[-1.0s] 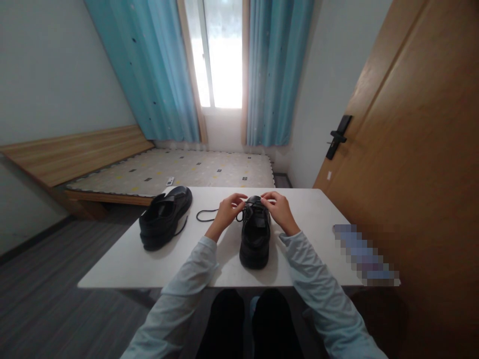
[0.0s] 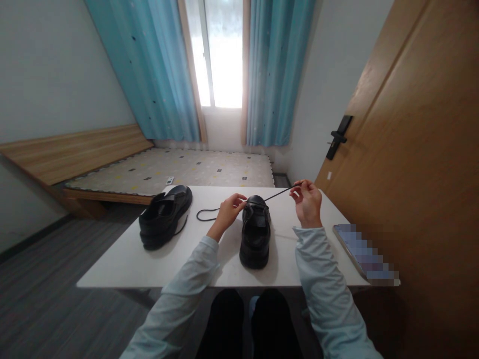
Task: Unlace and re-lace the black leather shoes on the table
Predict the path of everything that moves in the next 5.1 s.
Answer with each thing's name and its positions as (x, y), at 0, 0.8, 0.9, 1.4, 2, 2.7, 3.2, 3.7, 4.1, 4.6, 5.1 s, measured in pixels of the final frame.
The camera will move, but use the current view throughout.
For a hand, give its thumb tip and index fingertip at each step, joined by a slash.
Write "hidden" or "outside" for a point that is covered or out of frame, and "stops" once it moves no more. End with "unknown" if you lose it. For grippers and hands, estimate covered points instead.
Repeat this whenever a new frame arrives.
black shoelace: (258, 202) (267, 205) (267, 204) (268, 206) (268, 206) (266, 206) (266, 209) (265, 209) (262, 208) (254, 203) (249, 202)
left hand: (247, 203)/(246, 201) (256, 212)/(258, 212) (255, 213)/(256, 212) (254, 211)/(256, 212) (257, 213)/(262, 213) (258, 214)/(262, 214) (261, 217)/(262, 214) (260, 213)/(261, 213) (257, 208)/(257, 209) (245, 194)/(247, 198) (237, 189)/(240, 193)
right hand: (304, 179)/(301, 184) (321, 178)/(320, 182) (323, 178)/(322, 181) (305, 182)/(304, 180) (278, 205)/(271, 205) (272, 212)/(269, 207) (267, 214)/(266, 208) (265, 212)/(262, 208) (267, 209)/(268, 209) (270, 207)/(272, 208) (260, 217)/(261, 210)

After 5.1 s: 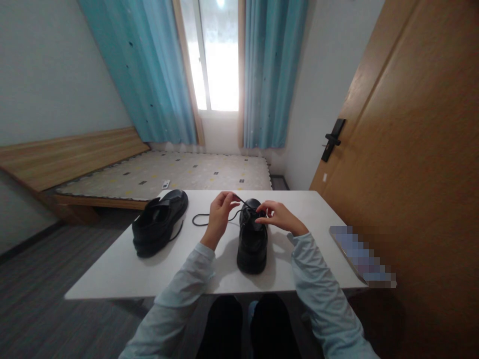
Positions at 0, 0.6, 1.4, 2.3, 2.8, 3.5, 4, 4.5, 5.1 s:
black shoelace: (244, 206) (240, 211) (243, 215) (244, 213) (248, 214) (250, 217) (245, 213) (240, 211) (247, 207)
left hand: (232, 194)/(235, 198) (227, 192)/(227, 197) (243, 213)/(244, 213) (244, 210)/(244, 209) (244, 210)/(243, 211) (236, 207)/(239, 206) (236, 218)/(238, 214) (231, 212)/(233, 212) (244, 210)/(246, 208)
right hand: (255, 221)/(257, 214) (257, 223)/(258, 216) (253, 220)/(250, 217) (250, 220)/(250, 219) (255, 217)/(259, 219) (265, 222)/(270, 223) (262, 237)/(260, 236) (262, 238)/(258, 232) (249, 209)/(244, 201)

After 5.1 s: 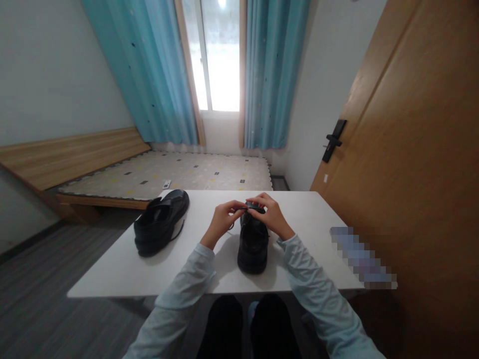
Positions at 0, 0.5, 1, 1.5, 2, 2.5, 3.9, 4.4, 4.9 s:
black shoelace: (248, 207) (248, 200) (258, 194) (273, 198) (277, 199) (279, 199) (277, 212) (271, 214) (270, 214)
left hand: (245, 210)/(247, 209) (243, 204)/(241, 205) (241, 203)/(240, 202) (244, 207)/(245, 206) (242, 210)/(246, 208) (240, 212)/(247, 209) stops
right hand: (250, 209)/(246, 201) (250, 202)/(250, 203) (268, 191)/(271, 191) (294, 182)/(294, 182) (296, 183)/(299, 182) (313, 180)/(314, 185) (285, 196)/(287, 197) (273, 212)/(272, 210) (273, 215)/(272, 215)

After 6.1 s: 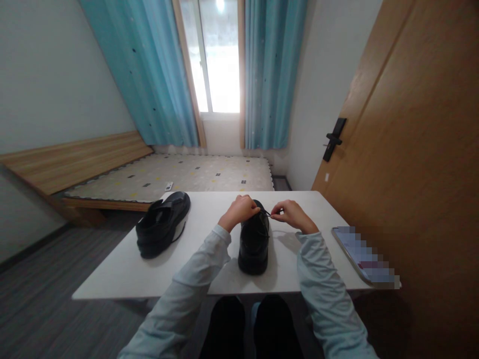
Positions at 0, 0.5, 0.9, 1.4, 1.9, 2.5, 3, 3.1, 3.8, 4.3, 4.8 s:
black shoelace: (266, 213) (267, 214) (269, 218) (268, 216) (268, 218) (269, 218) (259, 204) (255, 204) (244, 205) (259, 212) (260, 212)
left hand: (259, 209)/(256, 214) (257, 212)/(260, 211) (257, 213)/(259, 211) (258, 214)/(260, 212) (258, 215)/(259, 212) (259, 211)/(260, 211) (246, 197)/(245, 200) (238, 192)/(238, 196) (236, 186)/(234, 187) (257, 211)/(260, 212) (257, 213)/(259, 211)
right hand: (271, 216)/(271, 217) (265, 215)/(268, 216) (263, 212)/(267, 216) (267, 216)/(266, 215) (266, 216)/(267, 216) (267, 217)/(267, 216) (269, 207)/(272, 207) (268, 208)/(271, 208) (263, 209)/(259, 210) stops

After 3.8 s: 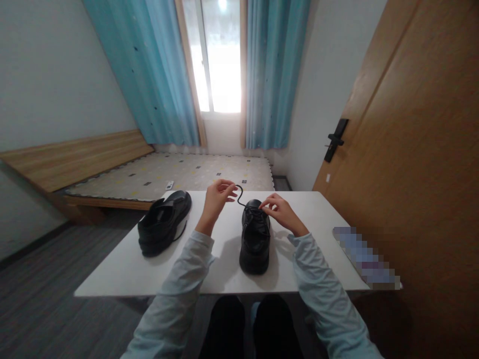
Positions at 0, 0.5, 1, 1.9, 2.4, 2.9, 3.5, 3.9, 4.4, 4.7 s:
black shoelace: (244, 204) (259, 211) (261, 211) (261, 211) (259, 211) (242, 198) (244, 200) stops
left hand: (236, 185)/(234, 186) (257, 210)/(260, 211) (257, 212)/(259, 210) (258, 214)/(257, 213) (255, 210)/(254, 210) (223, 187)/(221, 191) (236, 205)/(233, 207) (245, 216)/(241, 216) (247, 217)/(244, 217) (247, 216)/(245, 217)
right hand: (263, 208)/(260, 209) (261, 210)/(260, 214) (261, 208)/(261, 212) (264, 209)/(259, 212) (265, 210)/(261, 209) (257, 219)/(259, 213) (254, 214)/(254, 216) (253, 213)/(251, 215) (252, 216)/(248, 214) (250, 215)/(248, 217)

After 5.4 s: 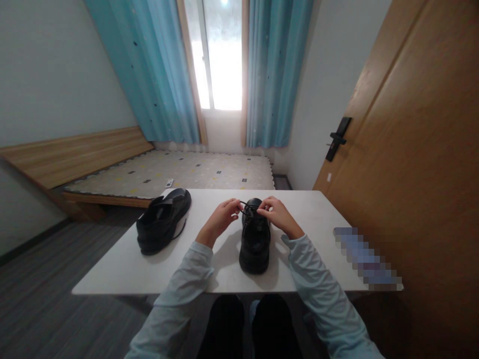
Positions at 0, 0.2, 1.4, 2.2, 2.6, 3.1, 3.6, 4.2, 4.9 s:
black shoelace: (249, 207) (253, 209) (267, 210) (273, 208) (275, 205) (271, 211) (265, 214) (263, 216) (258, 211)
left hand: (241, 203)/(242, 209) (243, 202)/(247, 210) (244, 205)/(243, 210) (246, 208)/(243, 213) (253, 213)/(253, 210) (256, 220)/(257, 215) (257, 221)/(258, 217) (259, 222)/(262, 218) (252, 211)/(252, 212)
right hand: (258, 211)/(259, 213) (264, 208)/(265, 210) (282, 208)/(285, 210) (299, 203)/(302, 206) (305, 195)/(307, 199) (281, 199)/(283, 201) (267, 218)/(265, 213) (260, 218)/(263, 217) (259, 226)/(260, 205)

